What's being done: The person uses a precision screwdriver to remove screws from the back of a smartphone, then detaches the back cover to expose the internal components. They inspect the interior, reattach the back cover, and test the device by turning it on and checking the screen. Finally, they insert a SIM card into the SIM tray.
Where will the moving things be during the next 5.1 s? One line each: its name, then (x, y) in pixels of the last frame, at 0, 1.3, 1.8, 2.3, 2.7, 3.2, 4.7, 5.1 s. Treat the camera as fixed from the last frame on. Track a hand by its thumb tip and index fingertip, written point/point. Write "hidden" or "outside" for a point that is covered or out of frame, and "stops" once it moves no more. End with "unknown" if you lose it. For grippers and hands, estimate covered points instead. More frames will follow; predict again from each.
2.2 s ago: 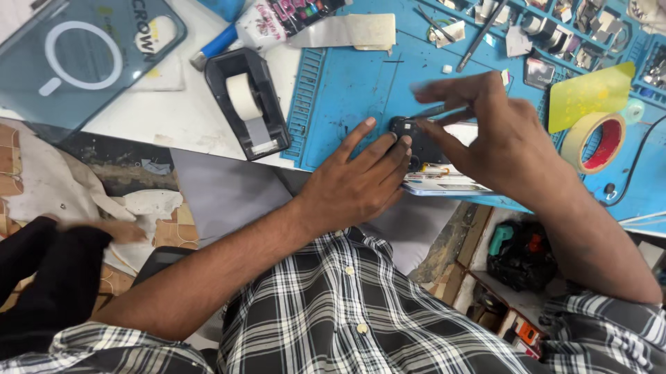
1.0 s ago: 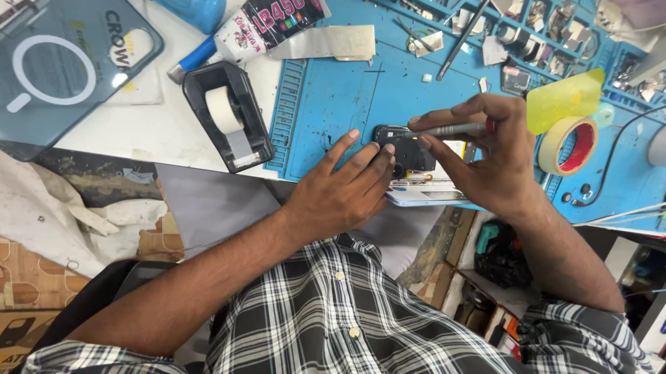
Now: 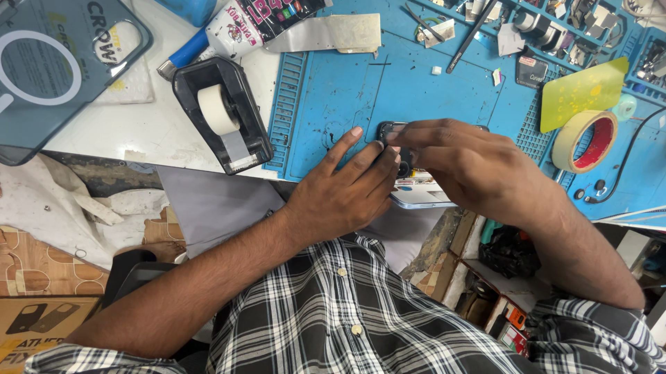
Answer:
silver precision screwdriver with red cap: hidden hidden (458, 119) (478, 149) (454, 161) hidden (490, 93) (429, 122)
left hand: (391, 194)/(390, 165) (383, 189)/(384, 159) (385, 187)/(387, 159) (391, 188)/(391, 161) (390, 186)/(394, 157) (397, 179)/(397, 156) (397, 160)/(383, 161) (399, 171)/(381, 174)
right hand: (423, 159)/(431, 156) (404, 135)/(424, 117) (432, 129)/(470, 92) (458, 160)/(490, 135) (455, 169)/(474, 164) (457, 165)/(477, 154) (496, 98)/(487, 92) (428, 140)/(438, 125)

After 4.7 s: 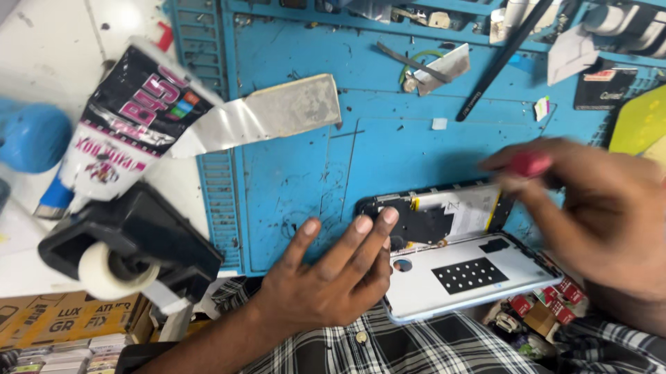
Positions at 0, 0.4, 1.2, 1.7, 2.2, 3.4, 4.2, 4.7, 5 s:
silver precision screwdriver with red cap: (517, 170) (427, 195) (477, 202) (535, 211) (399, 233) (524, 219) (486, 251) hidden hidden
left hand: (379, 260)/(364, 256) (384, 273)/(362, 268) (380, 279)/(358, 272) (377, 285)/(368, 266) (375, 286)/(366, 270) (381, 283)/(371, 262) (373, 275)/(360, 264) unknown
right hand: (526, 180)/(512, 167) (422, 229)/(440, 199) (485, 177)/(465, 166) (460, 197)/(472, 167) (367, 228)/(424, 228) (475, 223)/(557, 204) (448, 252)/(461, 254) (400, 271)/(397, 306) unknown

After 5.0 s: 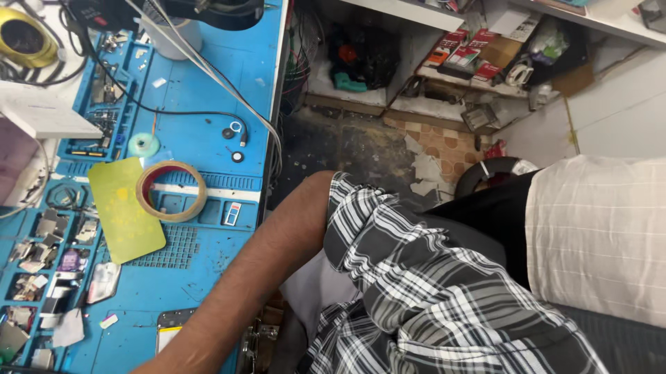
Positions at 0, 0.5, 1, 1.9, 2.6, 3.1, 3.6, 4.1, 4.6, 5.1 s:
silver precision screwdriver with red cap: hidden hidden hidden outside outside outside (136, 321) outside outside outside

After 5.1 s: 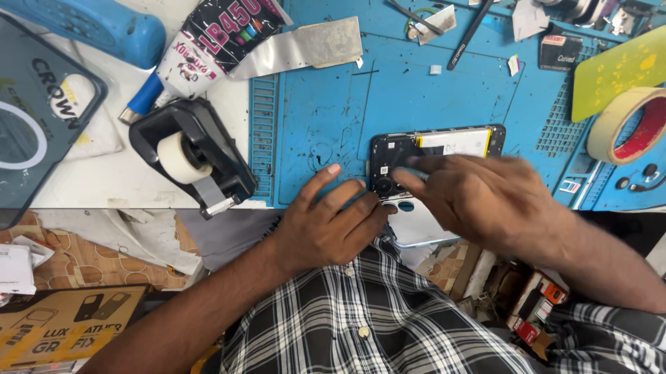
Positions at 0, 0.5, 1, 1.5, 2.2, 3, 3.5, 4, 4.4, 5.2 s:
silver precision screwdriver with red cap: (448, 188) (442, 180) (437, 172) (452, 186) (444, 184) (434, 194) (428, 200) (419, 189) (434, 188) (433, 188)
right hand: (438, 205)/(435, 191) (419, 189)/(444, 175) (413, 172)/(441, 153) (423, 183)/(465, 169) (420, 187)/(452, 175) (416, 202)/(436, 190) (418, 199)/(440, 183) (417, 195)/(434, 191) (412, 188)/(444, 170) (409, 188)/(439, 172)

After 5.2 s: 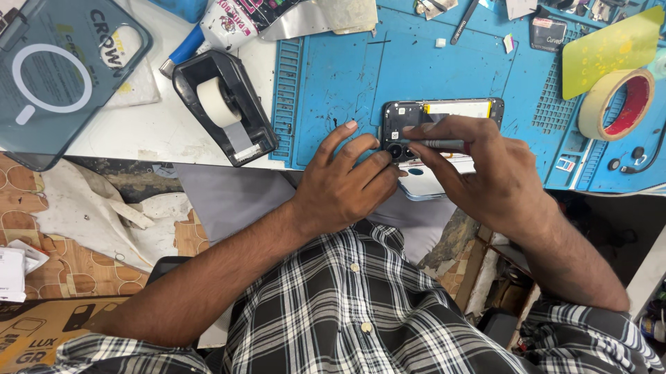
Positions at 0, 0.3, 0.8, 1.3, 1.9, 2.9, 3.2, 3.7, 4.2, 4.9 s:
silver precision screwdriver with red cap: (439, 144) (441, 145) (442, 144) hidden hidden (442, 165) (431, 164) (427, 166) hidden hidden
right hand: (417, 150)/(446, 124) (418, 151)/(449, 126) (420, 149)/(451, 125) (422, 168)/(419, 154) (419, 160)/(432, 138) (425, 178)/(448, 165) (424, 178)/(455, 158) (420, 186)/(427, 165) (422, 196)/(429, 173) (422, 185)/(423, 165)

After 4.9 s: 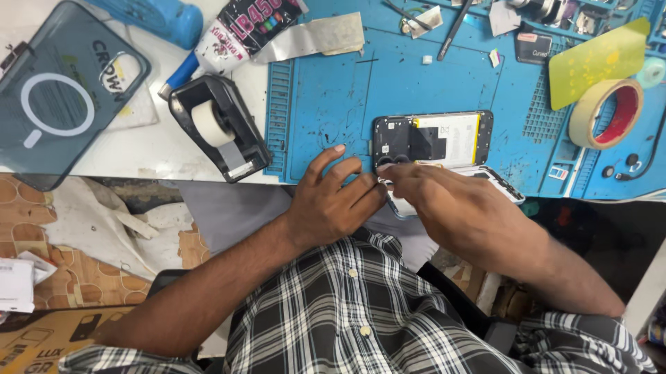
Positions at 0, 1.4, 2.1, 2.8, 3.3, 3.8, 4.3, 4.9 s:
silver precision screwdriver with red cap: hidden (579, 98) (541, 121) (461, 135) (457, 140) (461, 142) (455, 167) (466, 154)
left hand: (379, 191)/(376, 190) (359, 198)/(360, 193) (374, 199)/(367, 196) (385, 198)/(373, 190) stops
right hand: (410, 198)/(410, 180) (554, 95)/(650, 60) (517, 129)/(578, 92) (447, 159)/(471, 108) (448, 161)/(470, 111) (452, 166)/(477, 116) (452, 193)/(462, 157) (455, 174)/(484, 128)

